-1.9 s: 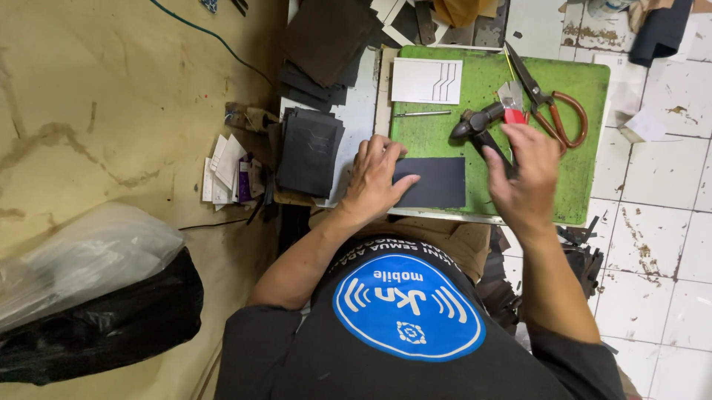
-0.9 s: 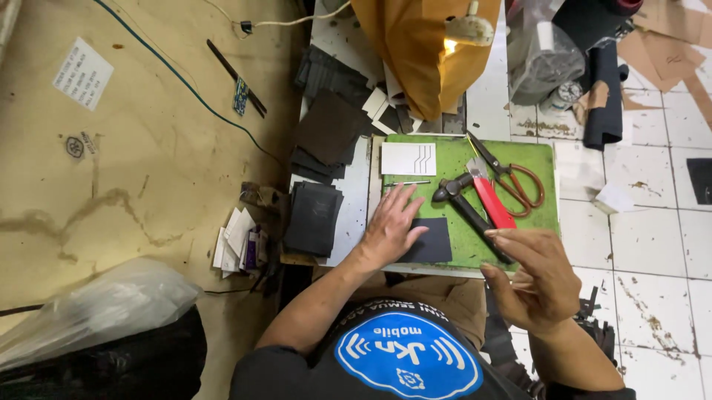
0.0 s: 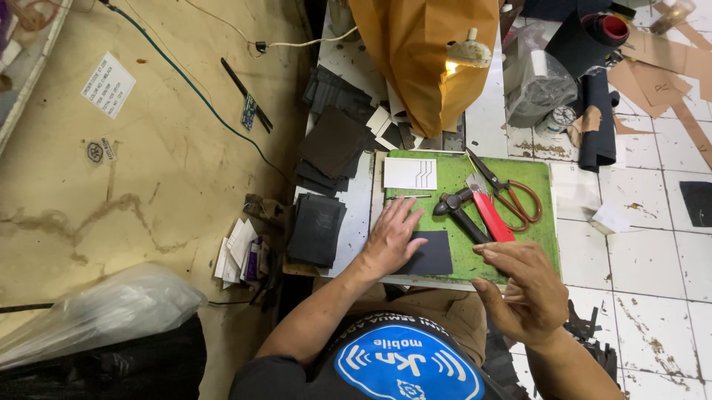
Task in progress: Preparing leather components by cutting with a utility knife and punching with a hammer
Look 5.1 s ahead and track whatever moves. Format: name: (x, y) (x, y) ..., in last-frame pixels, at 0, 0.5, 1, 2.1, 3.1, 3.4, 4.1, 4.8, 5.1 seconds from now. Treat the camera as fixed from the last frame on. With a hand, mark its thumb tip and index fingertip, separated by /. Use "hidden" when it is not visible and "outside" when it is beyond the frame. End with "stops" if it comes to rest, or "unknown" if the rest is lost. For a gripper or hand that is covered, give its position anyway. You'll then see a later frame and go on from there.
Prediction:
white card template with black lines: (411, 173) (411, 173) (411, 173) (411, 173) (411, 215) (496, 217) (468, 193) (502, 207) (503, 212)
slim metal punch: (411, 197) (411, 197) (411, 197) (402, 198) (444, 183) stops
left hand: (424, 242)/(422, 209) (424, 243)/(422, 209) (423, 241)/(420, 212) (388, 194)/(382, 181) (391, 233)/(389, 227) (417, 249)/(408, 234) (417, 258)/(421, 254) (412, 236)/(403, 216) (410, 236)/(402, 229)
right hand: (474, 278)/(486, 258) (470, 279)/(482, 259) (442, 241)/(443, 220) (415, 208)/(409, 199) (443, 226)/(438, 213) (506, 234)/(518, 252) (484, 208)/(481, 202) (520, 226)/(520, 233) (522, 230)/(525, 245)

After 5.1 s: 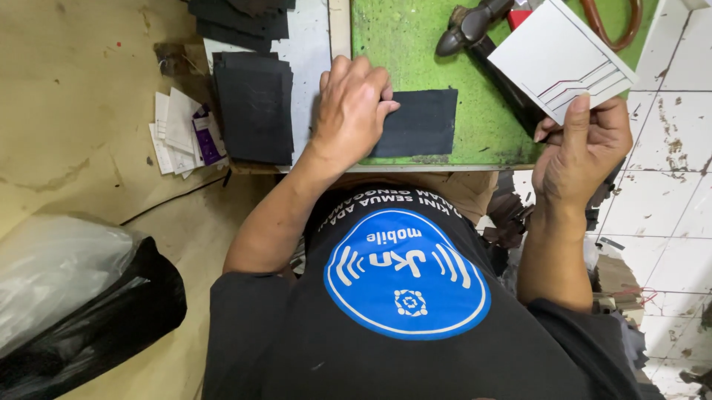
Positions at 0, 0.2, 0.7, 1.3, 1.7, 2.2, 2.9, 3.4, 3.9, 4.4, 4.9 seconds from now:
black rectangular leather piece: (414, 122) (409, 124) (415, 121) (414, 137) (414, 137) (421, 125) (413, 94) stops
white card template with black lines: (561, 62) (559, 63) (565, 61) (561, 64) (554, 67) (549, 90) (417, 121) stops
left hand: (396, 107)/(383, 98) (388, 104)/(379, 81) (405, 167)/(414, 137) (408, 164)/(410, 162) (413, 161)/(408, 157) (414, 103)/(415, 93) (384, 148)/(376, 124) stops
right hand: (585, 96)/(581, 119) (582, 98)/(578, 117) (588, 96)/(584, 117) (582, 99)/(579, 118) (580, 103)/(574, 111) (584, 113)/(593, 108) (454, 126)/(465, 100) (450, 126)/(459, 100) (449, 124)/(453, 105) (449, 126)/(452, 107) (448, 131)/(449, 119)

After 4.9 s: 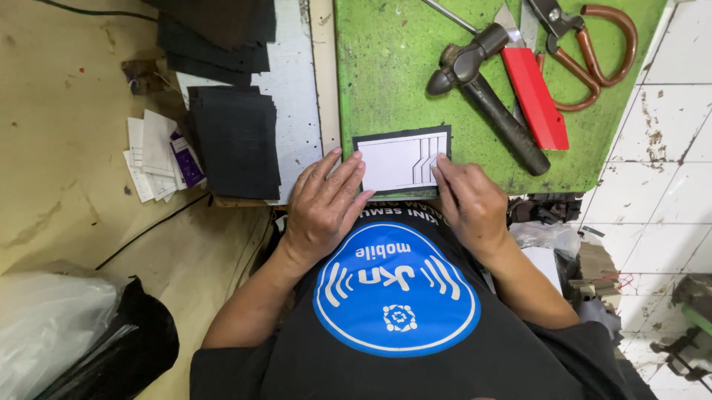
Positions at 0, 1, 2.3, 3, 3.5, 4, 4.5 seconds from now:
red utility knife: (532, 89) (532, 89) (532, 89) (532, 89) (532, 89) (532, 89) (562, 92)
left hand: (371, 191)/(364, 168) (371, 192)/(363, 169) (371, 192)/(365, 169) (371, 192)/(366, 169) (378, 189)/(369, 168) (415, 184)/(417, 162) (402, 185)/(419, 162)
right hand: (437, 172)/(438, 161) (436, 170)/(436, 162) (436, 171)/(435, 163) (435, 172)/(435, 163) (438, 175)/(438, 167) (509, 114)/(515, 109) (541, 104)/(571, 51)

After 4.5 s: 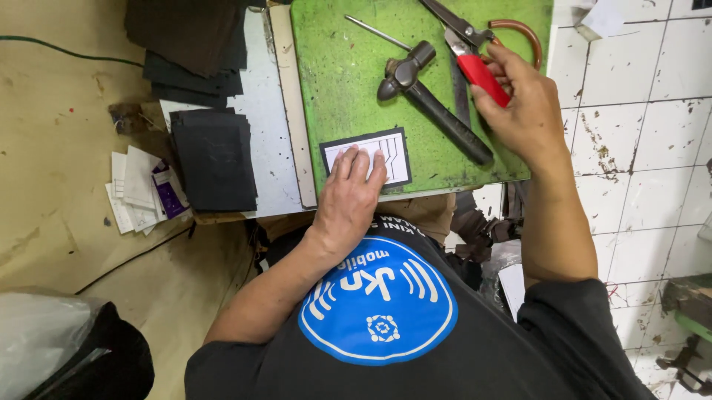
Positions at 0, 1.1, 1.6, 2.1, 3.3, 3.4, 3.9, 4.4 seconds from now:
red utility knife: (478, 73) (473, 112) stops
thin yellow marking pen refill: hidden hidden hidden (453, 150) (427, 170) (426, 170) (402, 165) (398, 172)
left hand: (369, 179)/(381, 155) (386, 179)/(380, 159) (375, 176)/(384, 155) (390, 173)/(390, 149) stops

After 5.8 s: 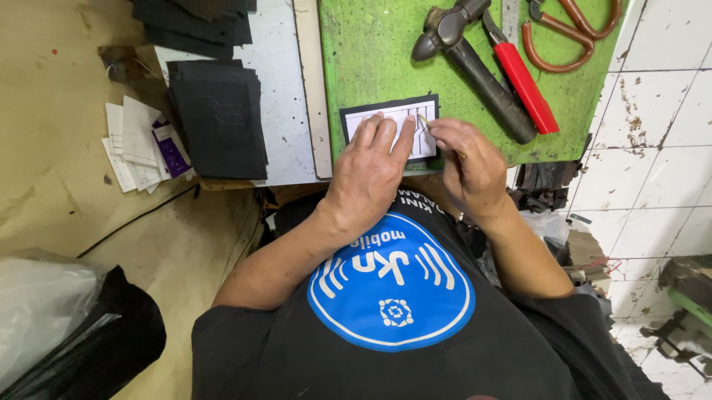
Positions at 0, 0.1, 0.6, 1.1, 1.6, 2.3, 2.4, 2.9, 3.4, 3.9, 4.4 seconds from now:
thin yellow marking pen refill: (427, 128) (426, 136) (424, 139) (417, 155) (441, 147) (419, 132) (418, 140) (412, 147) (412, 157) (414, 167) (435, 142)
right hand: (436, 141)/(429, 133) (435, 152)/(429, 144) (434, 159)/(426, 152) (423, 177)/(416, 169) (456, 157)/(445, 152) (429, 146)/(420, 139) (429, 156)/(420, 149) (423, 167)/(415, 160) (417, 172)/(409, 166) (421, 173)/(417, 172) (431, 141)/(427, 142)

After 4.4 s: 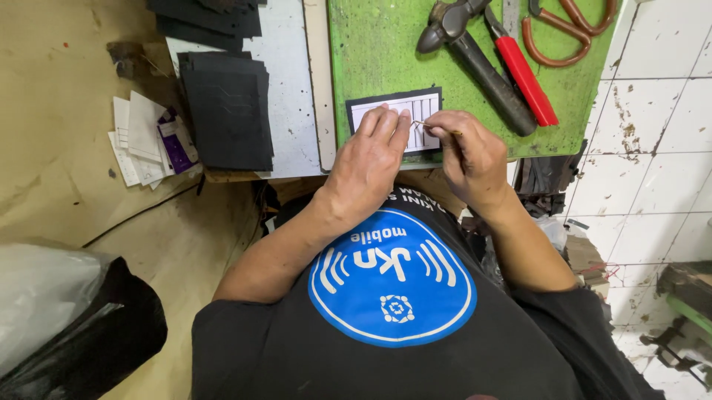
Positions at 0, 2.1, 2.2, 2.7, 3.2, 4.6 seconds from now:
black rectangular leather piece: (394, 97) (363, 137) (364, 137) (363, 132) stops
thin yellow marking pen refill: (438, 128) (455, 112) stops
slim metal punch: hidden hidden hidden (399, 169) (365, 158) (377, 167)
left hand: (391, 143)/(407, 115) (331, 133)/(321, 115) (337, 130)/(325, 109) (388, 173)/(391, 163) (374, 165)/(376, 155) (384, 172)/(380, 160)

